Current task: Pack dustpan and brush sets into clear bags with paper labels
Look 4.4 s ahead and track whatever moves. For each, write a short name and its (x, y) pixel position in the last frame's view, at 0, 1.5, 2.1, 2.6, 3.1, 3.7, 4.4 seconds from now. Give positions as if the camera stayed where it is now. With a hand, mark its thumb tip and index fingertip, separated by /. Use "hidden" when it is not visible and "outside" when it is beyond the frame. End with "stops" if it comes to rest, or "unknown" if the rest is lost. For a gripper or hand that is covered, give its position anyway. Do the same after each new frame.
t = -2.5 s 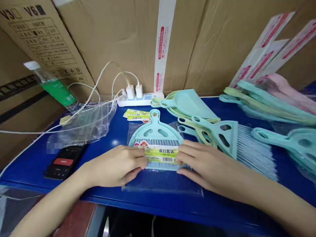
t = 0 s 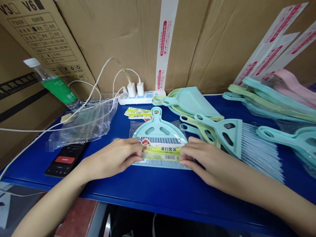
left hand: (140, 156)/(136, 163) (132, 147)/(139, 152) (138, 153)/(160, 152) (138, 153)/(161, 150) (138, 152)/(156, 150) (130, 148)/(146, 150) (120, 142)/(138, 150)
right hand: (181, 156)/(187, 169) (184, 149)/(180, 149) (187, 144)/(176, 144) (172, 155)/(162, 150) (177, 153)/(164, 149) (188, 151)/(174, 154) (197, 149)/(183, 156)

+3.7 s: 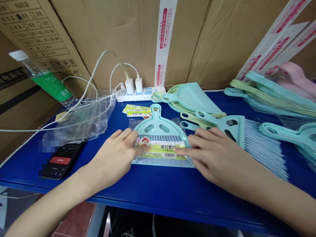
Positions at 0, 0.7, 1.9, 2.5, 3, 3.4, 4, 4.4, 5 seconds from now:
left hand: (128, 147)/(145, 149) (118, 142)/(137, 149) (137, 147)/(133, 151) (139, 146)/(139, 149) (152, 161)/(152, 161) (152, 160)/(150, 147) (149, 153)/(143, 154) (147, 149)/(141, 154) (144, 145)/(143, 150)
right hand: (189, 150)/(175, 153) (199, 148)/(184, 154) (185, 144)/(187, 154) (186, 144)/(186, 151) (175, 163)/(168, 157) (175, 155)/(165, 147) (174, 149)/(168, 152) (174, 147)/(173, 156) (175, 145)/(178, 156)

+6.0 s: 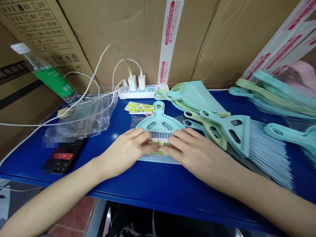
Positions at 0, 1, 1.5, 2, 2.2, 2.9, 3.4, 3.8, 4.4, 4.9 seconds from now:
left hand: (146, 145)/(159, 147) (149, 149)/(156, 149) (148, 147)/(155, 148) (147, 147)/(155, 147) (146, 147)/(159, 146) (147, 148)/(152, 148) (147, 151)/(155, 144) (144, 152)/(145, 151) (140, 143)/(143, 145) (148, 150)/(151, 151)
right hand: (169, 145)/(164, 148) (174, 147)/(169, 152) (176, 147)/(175, 154) (176, 147)/(175, 152) (176, 148)/(168, 151) (174, 149)/(173, 153) (173, 151)/(166, 153) (178, 152)/(169, 153) (175, 153)/(159, 152) (176, 152)/(163, 152)

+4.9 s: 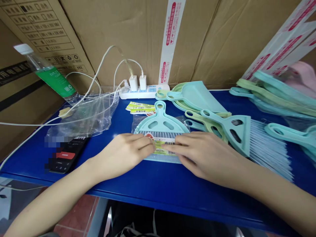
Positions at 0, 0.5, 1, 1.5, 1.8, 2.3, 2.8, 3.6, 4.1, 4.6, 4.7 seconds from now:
left hand: (151, 149)/(153, 150) (156, 155)/(160, 154) (154, 152)/(160, 151) (152, 152)/(161, 146) (146, 151)/(156, 146) (134, 146)/(146, 148) (122, 141)/(142, 146) (118, 140)/(137, 146) (120, 141)/(139, 147) (126, 140)/(138, 148) (126, 139)/(136, 147)
right hand: (178, 151)/(164, 151) (179, 151)/(168, 152) (179, 150)/(168, 152) (180, 150)/(166, 151) (180, 150)/(168, 151) (180, 150)/(171, 152) (189, 151)/(177, 154) (204, 148)/(188, 154) (203, 148)/(190, 157) (196, 145)/(190, 154) (196, 144)/(190, 154)

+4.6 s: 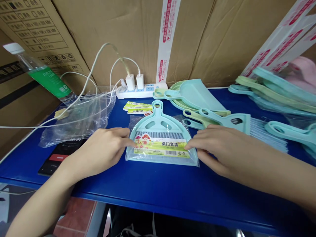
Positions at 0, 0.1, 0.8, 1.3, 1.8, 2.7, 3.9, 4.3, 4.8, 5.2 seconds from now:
left hand: (121, 142)/(135, 149) (121, 141)/(133, 149) (136, 135)/(130, 139) (150, 161)/(154, 159) (152, 160)/(155, 158) (150, 157)/(150, 159) (150, 158)/(150, 159) (150, 157)/(149, 159) (148, 155)/(154, 154) (143, 152)/(158, 148)
right hand: (194, 145)/(188, 155) (194, 145)/(188, 155) (177, 151)/(165, 150) (179, 152)/(163, 153) (181, 151)/(165, 153) (182, 151)/(165, 153) (181, 150)/(164, 153) (183, 150)/(169, 154) (182, 150)/(164, 152) (184, 150)/(166, 153)

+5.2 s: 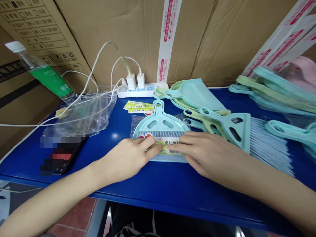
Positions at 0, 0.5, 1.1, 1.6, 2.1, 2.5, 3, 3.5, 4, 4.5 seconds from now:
left hand: (143, 151)/(158, 147) (140, 149)/(150, 149) (133, 144)/(147, 148) (122, 140)/(138, 146) (125, 141)/(137, 149) (133, 142)/(137, 148) (146, 139)/(138, 143) (150, 145)/(139, 147) (154, 158)/(159, 147) (151, 154)/(156, 146)
right hand: (184, 148)/(166, 152) (186, 147)/(171, 152) (191, 146)/(185, 156) (195, 145)/(187, 156) (198, 143)/(197, 156) (197, 143)/(199, 157) (195, 139)/(192, 151) (186, 137)/(186, 151) (171, 149)/(165, 148) (176, 150)/(166, 150)

